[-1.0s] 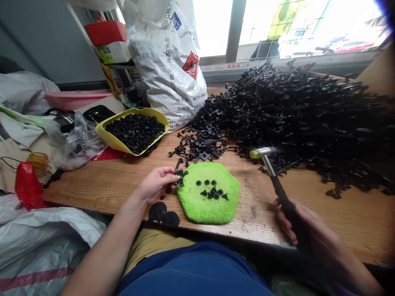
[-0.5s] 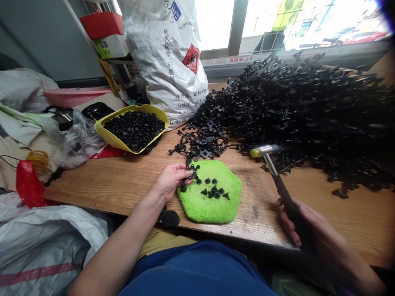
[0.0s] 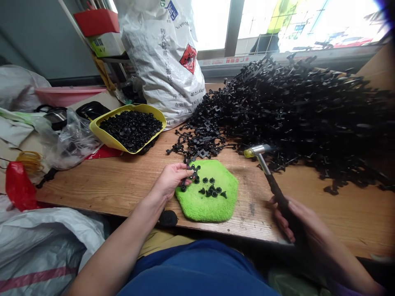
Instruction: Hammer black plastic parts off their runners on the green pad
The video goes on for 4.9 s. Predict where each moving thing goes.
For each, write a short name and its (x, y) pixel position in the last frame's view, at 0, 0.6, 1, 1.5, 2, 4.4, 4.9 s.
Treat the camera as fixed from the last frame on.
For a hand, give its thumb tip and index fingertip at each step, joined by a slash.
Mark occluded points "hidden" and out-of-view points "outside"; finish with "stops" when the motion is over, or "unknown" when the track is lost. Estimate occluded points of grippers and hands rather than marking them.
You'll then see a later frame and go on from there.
small mallet with yellow tip: (275, 187) (244, 188) (234, 187) (254, 181) (252, 189) hidden (275, 190)
left hand: (195, 172)/(191, 169) (195, 172)/(187, 170) (195, 172)/(185, 170) (195, 173)/(192, 170) (200, 175)/(198, 172) (77, 240)/(81, 240) (89, 234)/(85, 244)
right hand: (286, 200)/(286, 218) (265, 209)/(257, 207) (253, 205)/(249, 203) (272, 206)/(262, 204) (272, 213)/(262, 210) unknown

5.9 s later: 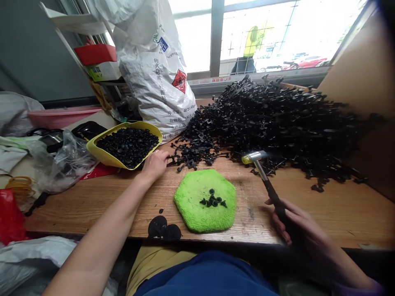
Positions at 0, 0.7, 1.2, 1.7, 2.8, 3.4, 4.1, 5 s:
small mallet with yellow tip: (272, 192) (271, 193) (271, 193) (272, 194) (273, 193) (272, 192) (271, 191) (258, 195)
black plastic runner: (173, 159) (175, 189) (186, 190) (190, 184) (192, 180) (185, 188) (193, 186) (195, 187)
left hand: (167, 158)/(170, 158) (173, 190)/(177, 186) (187, 193)/(187, 185) (190, 180)/(194, 178) (207, 194)/(202, 193) (192, 181)/(188, 182) (198, 184)/(193, 177) (201, 184)/(194, 181)
right hand: (285, 208)/(269, 202) (282, 208)/(268, 201) (281, 209)/(267, 200) (282, 208)/(267, 199) (284, 208)/(268, 200) (284, 208)/(268, 199) (284, 208)/(268, 197) (271, 218)/(264, 211)

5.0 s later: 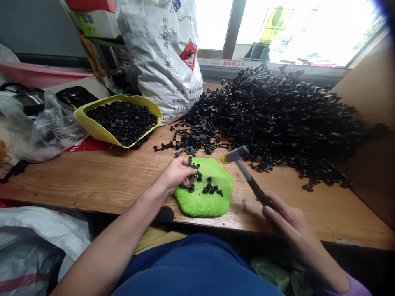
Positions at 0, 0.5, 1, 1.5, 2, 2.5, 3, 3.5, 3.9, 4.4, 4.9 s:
small mallet with yellow tip: (256, 187) (249, 183) (241, 186) (233, 191) (253, 190) (251, 192) (254, 190) (252, 189) (262, 181) (266, 188) (259, 189)
black plastic runner: (193, 173) (193, 172) (191, 174) (191, 171) (192, 170) (205, 170) (206, 171) (206, 172) (206, 173) (133, 189) hidden
left hand: (199, 171)/(193, 167) (198, 171)/(192, 166) (199, 170)/(190, 166) (199, 170)/(190, 165) (199, 170)/(195, 165) (206, 172)/(209, 166) (206, 173)/(210, 168) (206, 173)/(210, 168) (206, 173)/(210, 168) (127, 192)/(134, 183) (83, 219)/(75, 229)
right hand: (265, 210)/(259, 203) (256, 205)/(251, 202) (255, 204)/(249, 204) (256, 209)/(252, 208) (266, 205)/(253, 203) (268, 205)/(261, 205) (266, 203)/(260, 203) (266, 202)/(261, 205) (267, 194)/(259, 190) (279, 203)/(271, 198) (276, 202)/(270, 197)

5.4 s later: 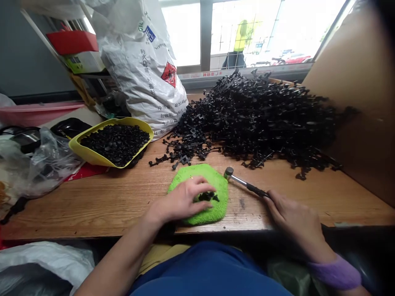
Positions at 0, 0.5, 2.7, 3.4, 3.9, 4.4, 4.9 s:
black plastic runner: (159, 160) (159, 160) (155, 167) (162, 164) (151, 168) (147, 179) (173, 191)
left hand: (208, 199)/(213, 191) (186, 186)/(188, 175) (152, 165)/(157, 166) (162, 158)/(159, 164) (154, 169)/(158, 161) (149, 178)/(146, 179) (172, 182)/(172, 179)
right hand: (267, 200)/(270, 203) (265, 202)/(270, 200) (267, 202)/(267, 201) (267, 194)/(264, 196) (267, 195)/(264, 196) (266, 196)/(264, 196) (267, 196)/(268, 203)

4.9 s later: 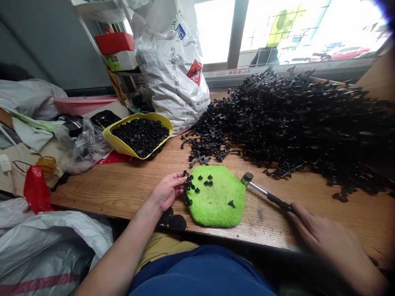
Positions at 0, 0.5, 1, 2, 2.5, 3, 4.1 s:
small mallet with yellow tip: (275, 200) (274, 200) (269, 192) (247, 185) (244, 190) (235, 191) (247, 187)
black plastic runner: (188, 187) (191, 187) (191, 187) (189, 186) (191, 186) (190, 187) (194, 182)
left hand: (187, 179)/(187, 176) (190, 179)/(189, 178) (192, 178)/(185, 177) (190, 178)/(186, 178) (192, 178)/(186, 177) (193, 178)/(186, 176) (199, 176)/(196, 173)
right hand: (293, 211)/(291, 218) (290, 212)/(292, 221) (280, 207)/(275, 207) (264, 196)/(256, 207) (262, 204)/(252, 209) (250, 202)/(250, 207) (261, 200)/(255, 203)

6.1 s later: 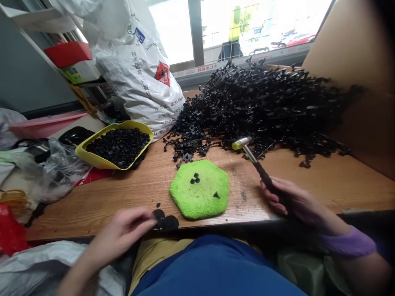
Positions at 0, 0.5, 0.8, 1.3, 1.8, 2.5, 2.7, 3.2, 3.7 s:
small mallet with yellow tip: (262, 173) (262, 173) (263, 174) (267, 173) (264, 174) (261, 174) (262, 173) (259, 175) (224, 175)
black plastic runner: hidden hidden (182, 157) (175, 156) (162, 177) (171, 181) (184, 177) stops
small black plastic part: (217, 195) (204, 190) (198, 190) stops
left hand: (168, 217)/(169, 219) (203, 190)/(207, 192) (182, 159)/(179, 164) (179, 156)/(176, 156) (155, 180)/(158, 176) (172, 174)/(169, 173) (182, 171)/(179, 170) (186, 172)/(180, 171) (186, 170)/(177, 171)
right hand: (270, 182)/(265, 189) (271, 182)/(266, 191) (271, 182)/(265, 191) (275, 182)/(267, 187) (273, 183)/(268, 192) (270, 183)/(262, 189) (271, 183)/(264, 189) (265, 182)/(266, 195) (238, 185)/(234, 188)

